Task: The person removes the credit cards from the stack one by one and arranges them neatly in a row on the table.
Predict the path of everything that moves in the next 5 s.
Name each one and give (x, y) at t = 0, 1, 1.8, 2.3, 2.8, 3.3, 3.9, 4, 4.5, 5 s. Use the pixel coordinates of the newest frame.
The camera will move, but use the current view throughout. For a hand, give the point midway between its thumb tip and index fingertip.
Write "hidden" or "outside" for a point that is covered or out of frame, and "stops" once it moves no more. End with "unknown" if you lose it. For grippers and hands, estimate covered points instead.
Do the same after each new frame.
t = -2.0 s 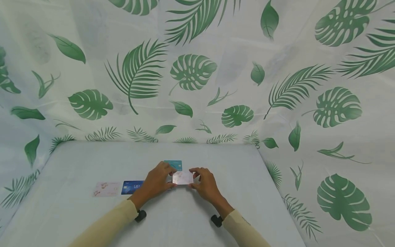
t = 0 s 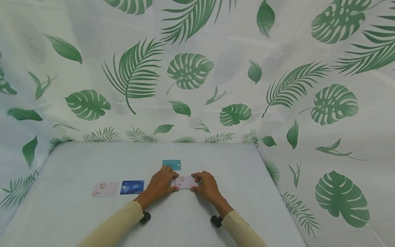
left hand: (186, 182) (182, 176) (175, 168) (172, 166) (172, 165) (173, 165) (173, 164) (173, 164) (175, 164) (177, 164)
right hand: (198, 182) (195, 172) (191, 166) (189, 165) stops

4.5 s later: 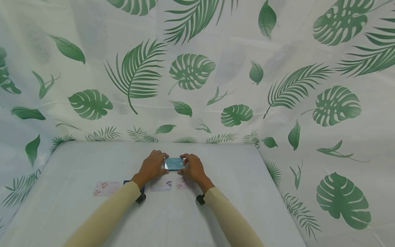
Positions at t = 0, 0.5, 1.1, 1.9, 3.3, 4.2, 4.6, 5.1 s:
teal credit card: (174, 163) (177, 163) (181, 165) (188, 168) (200, 175) (205, 179) (208, 181) (209, 183)
left hand: (176, 164) (178, 164) (183, 165) (189, 167) (200, 174) (207, 179) (209, 181) (209, 182)
right hand: (186, 163) (189, 163) (194, 164) (201, 167) (213, 175) (219, 179) (221, 181) (221, 182)

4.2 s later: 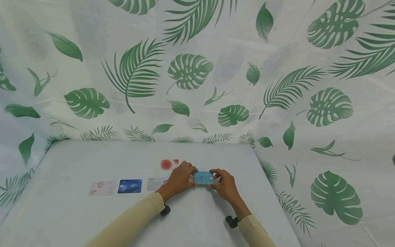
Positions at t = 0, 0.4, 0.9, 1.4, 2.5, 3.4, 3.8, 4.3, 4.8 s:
left hand: (204, 178) (206, 180) (206, 181) (206, 181) (201, 177) (184, 170) (176, 167) (172, 165) (171, 164)
right hand: (216, 178) (217, 180) (218, 181) (217, 181) (212, 174) (198, 168) (194, 167) (189, 166) (184, 164)

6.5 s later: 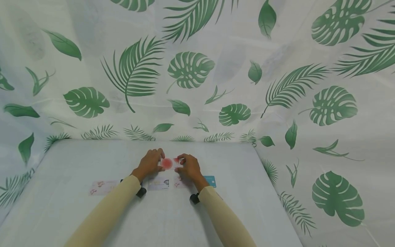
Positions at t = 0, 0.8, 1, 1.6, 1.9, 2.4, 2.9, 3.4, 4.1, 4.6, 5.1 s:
white card with red circle: (170, 163) (172, 162) (173, 163) (177, 162) (179, 162) (183, 162) (187, 163) (191, 164) (197, 165) (201, 167) (207, 168)
left hand: (171, 163) (174, 163) (175, 162) (178, 162) (180, 162) (182, 162) (185, 162) (190, 163) (195, 164) (200, 165) (206, 167)
right hand: (184, 163) (185, 162) (186, 162) (188, 162) (191, 162) (194, 162) (198, 163) (203, 164) (210, 165) (214, 166) (219, 167)

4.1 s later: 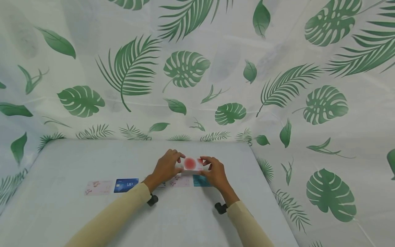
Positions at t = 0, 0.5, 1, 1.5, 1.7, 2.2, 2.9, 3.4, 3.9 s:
white card with red circle: (193, 164) (197, 165) (203, 166) (208, 169) (210, 170) (214, 172) (217, 174) (219, 175) (221, 175)
left hand: (192, 163) (196, 164) (202, 166) (207, 168) (209, 169) (213, 170) (216, 173) (218, 174) (219, 173)
right hand: (206, 164) (210, 165) (216, 166) (220, 168) (222, 169) (226, 172) (230, 173) (233, 175) (235, 175)

